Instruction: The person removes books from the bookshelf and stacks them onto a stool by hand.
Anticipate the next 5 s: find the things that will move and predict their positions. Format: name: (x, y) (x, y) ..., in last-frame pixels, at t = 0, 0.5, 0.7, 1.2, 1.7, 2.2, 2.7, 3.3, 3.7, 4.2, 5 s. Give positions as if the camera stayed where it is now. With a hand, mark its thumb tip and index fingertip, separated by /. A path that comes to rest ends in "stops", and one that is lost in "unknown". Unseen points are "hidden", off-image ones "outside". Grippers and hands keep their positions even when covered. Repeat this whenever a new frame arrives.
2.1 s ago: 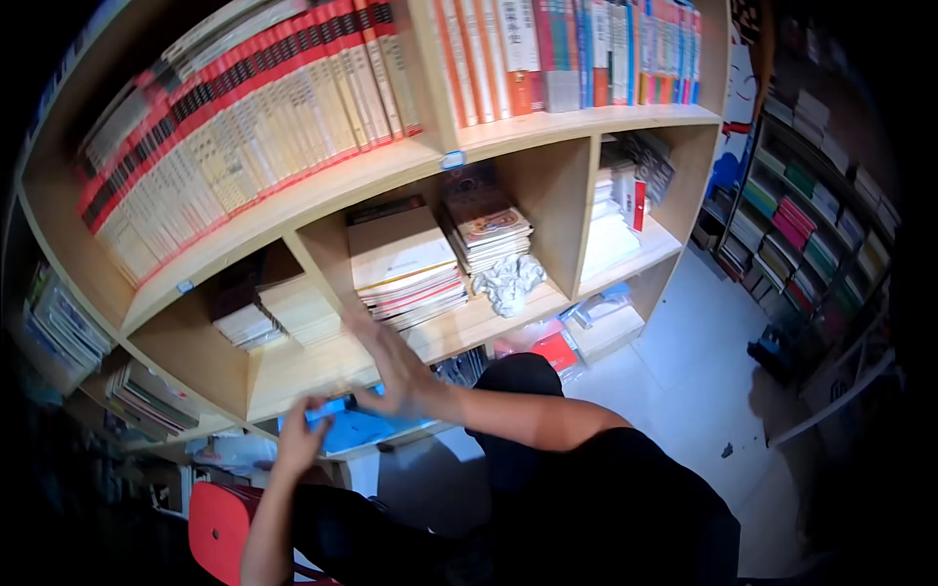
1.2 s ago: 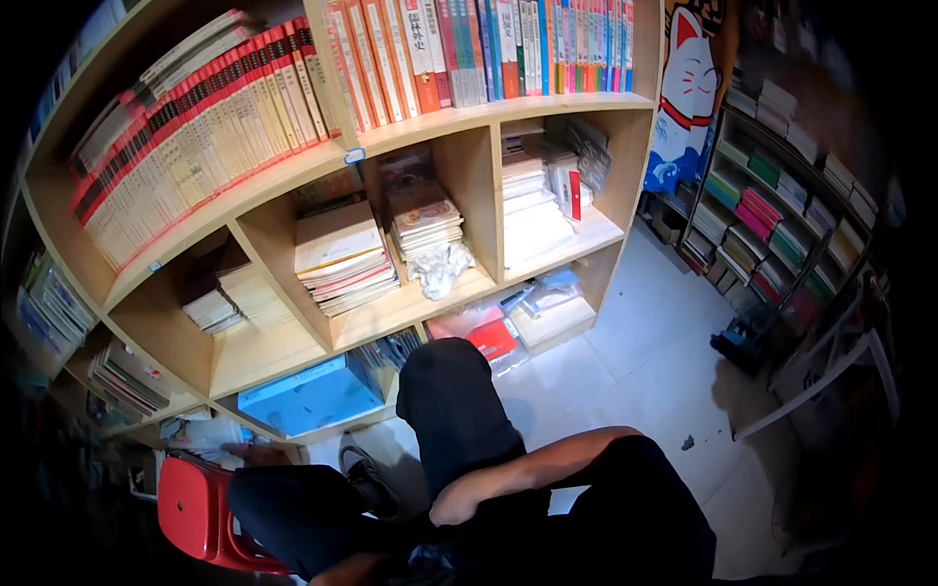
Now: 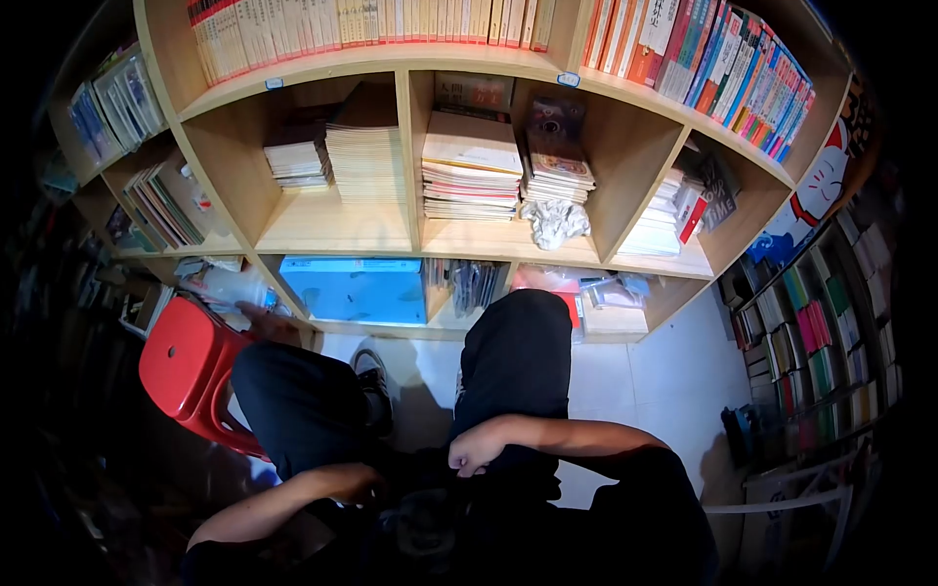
left hand: (375, 504)/(381, 505) (358, 385)/(347, 366) (353, 353)/(347, 332) (394, 223)/(383, 202) (411, 147)/(396, 153) (407, 144)/(399, 149) (404, 154)/(384, 159) (676, 54)/(682, 42) outside outside outside
right hand: (459, 483)/(476, 473) (455, 449)/(478, 440) (523, 388)/(552, 379) (701, 329)/(702, 349) (658, 351)/(657, 359) (756, 274)/(761, 286) (753, 164)/(758, 169) (718, 166)/(727, 166) (718, 153)/(741, 149) (711, 150)/(738, 145) (701, 150)/(731, 142)

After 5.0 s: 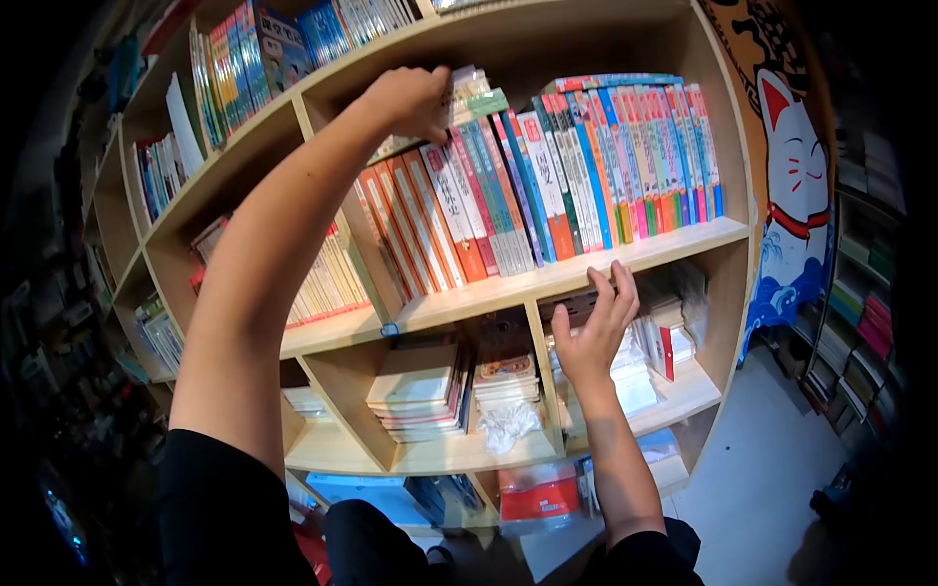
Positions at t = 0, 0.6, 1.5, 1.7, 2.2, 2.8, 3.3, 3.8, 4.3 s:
stack of books with yellow sunflower cover: (432, 111) (428, 102) (402, 122) (415, 182) (448, 300) (418, 331) (395, 401) (380, 522) (357, 520)
left hand: (436, 135)/(437, 84) (424, 144)/(413, 73) (392, 161)/(384, 75) (390, 214)/(400, 134) (412, 323)/(439, 300) (390, 368)/(419, 382) (259, 393)/(285, 372) (324, 515)/(355, 519) (277, 528)/(328, 524)
right hand: (564, 308)/(594, 271) (563, 311)/(591, 271) (541, 305)/(487, 280) (582, 294)/(484, 276) (597, 289)/(514, 292) (521, 329)/(495, 307) (470, 380)/(448, 365) (411, 491)/(413, 491) (399, 494)/(399, 491)

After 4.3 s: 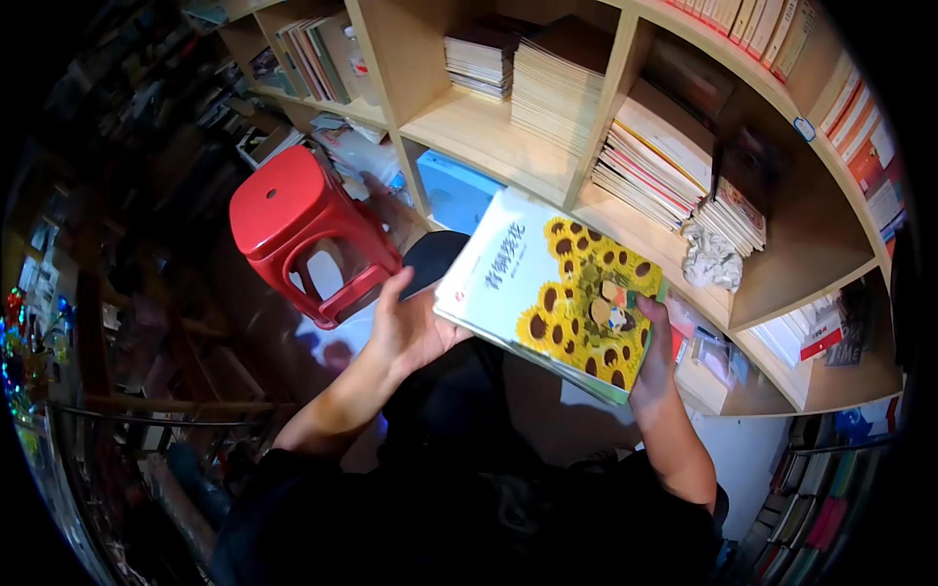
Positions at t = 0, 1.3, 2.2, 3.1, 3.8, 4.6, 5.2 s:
stack of books with yellow sunflower cover: (551, 293) (454, 127) (465, 127) stops
left hand: (405, 262)/(481, 268) (428, 129)/(435, 123) (437, 123)/(432, 141) (457, 264)/(462, 273) (432, 265)/(435, 275) (608, 284)/(594, 284) (598, 286)/(586, 283)
right hand: (641, 297)/(616, 276) (566, 374)/(569, 371) (558, 327)/(561, 330) (498, 325)/(496, 320) (524, 337)/(535, 340) unknown

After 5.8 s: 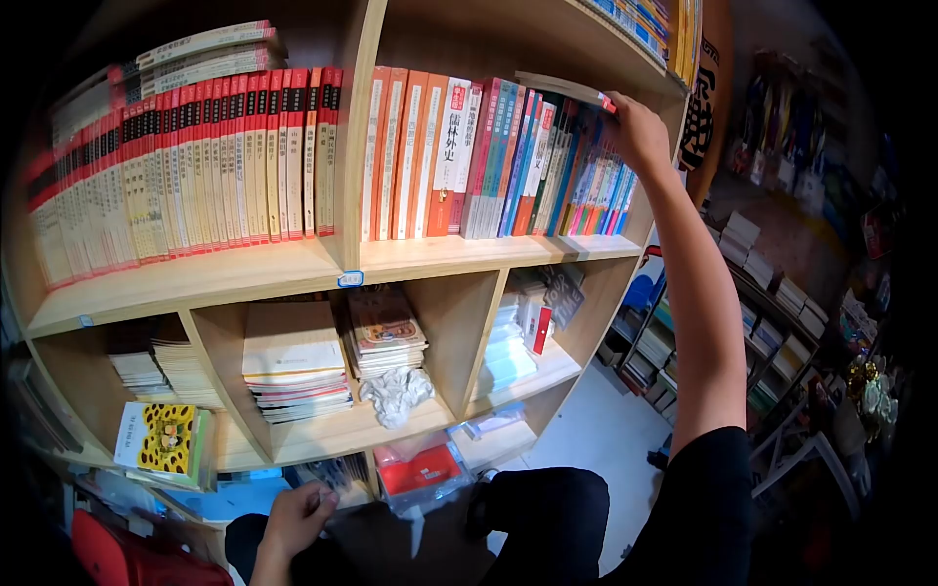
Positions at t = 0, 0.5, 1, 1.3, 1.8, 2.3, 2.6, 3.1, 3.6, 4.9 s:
thin books with white and green cover: (572, 92) (577, 231) (370, 530) (224, 537) (142, 454) (153, 431) (154, 430) (170, 424) stops
bunch of books with pastel illustrated cover: (380, 154) (380, 154) (380, 154) (380, 154) (380, 154) (380, 154) (380, 154) (380, 154) (378, 160) (377, 175)
left hand: (334, 501)/(327, 504) (366, 518)/(369, 516) (321, 552)/(349, 531) (181, 579)/(183, 540) (102, 455)/(114, 446) (114, 422)/(111, 415) (110, 418)/(101, 405) (305, 228)/(287, 203) (359, 290)/(333, 262) (355, 299)/(330, 260)
right hand: (607, 123)/(607, 99) (626, 299)/(635, 248) (392, 572)/(370, 557) outside/(296, 564) (424, 527)/(413, 507) (427, 505)/(419, 486) (462, 470)/(450, 451) (381, 59)/(388, 62) (363, 77)/(365, 54) (379, 55)/(372, 63)

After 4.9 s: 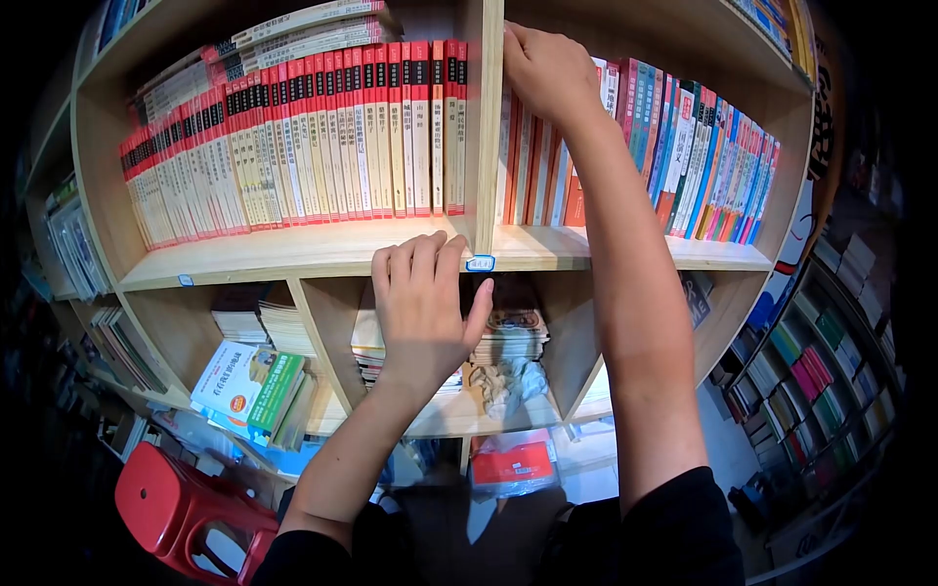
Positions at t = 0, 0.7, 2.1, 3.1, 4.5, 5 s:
bunch of books with pastel illustrated cover: (513, 154) (513, 156) (518, 151) (531, 143) (515, 132) (513, 149)
right hand: (504, 27)/(496, 37) (500, 24)/(500, 35) (512, 18)/(510, 31) (522, 18)/(518, 18) (510, 22)/(520, 9) (518, 40)/(530, 7)

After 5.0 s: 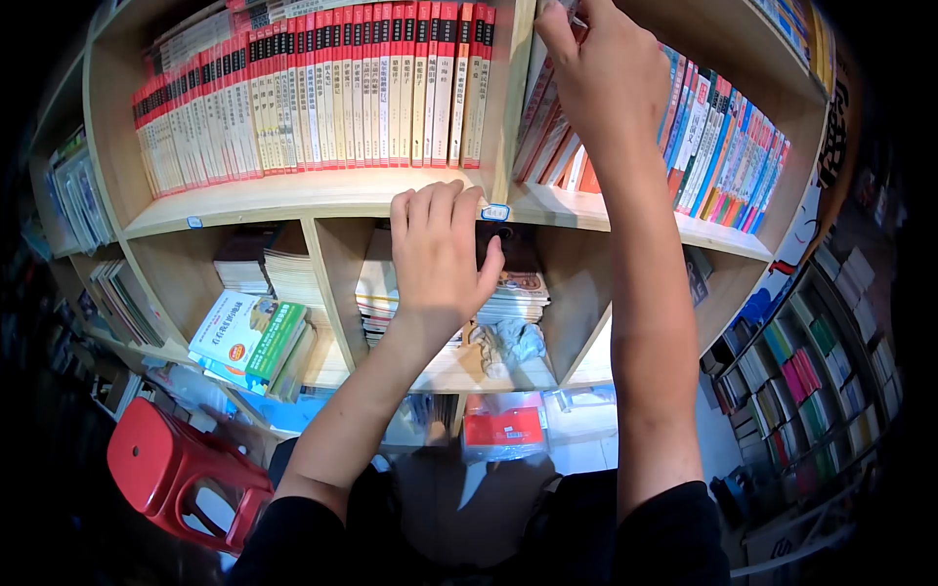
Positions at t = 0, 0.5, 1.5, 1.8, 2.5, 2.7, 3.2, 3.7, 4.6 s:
bunch of books with pastel illustrated cover: (548, 95) (603, 77) (695, 209) (675, 321) (535, 472) (532, 465) (512, 439) (510, 444) (561, 451)
left hand: (491, 238)/(477, 194) (515, 148)/(615, 185) (665, 248)/(686, 251) (634, 410)/(655, 418) (485, 483)/(512, 481) (479, 476)/(509, 471) (450, 454)/(486, 443) (446, 458)/(477, 450) (154, 487)/(174, 484)
right hand: (552, 8)/outside (580, 69)/(601, 24) (697, 314)/(753, 282) (739, 382)/(755, 344) (566, 468)/(579, 452) (560, 469)/(574, 447) (517, 474)/(568, 433) (510, 489)/(553, 449) (598, 460)/(582, 438)

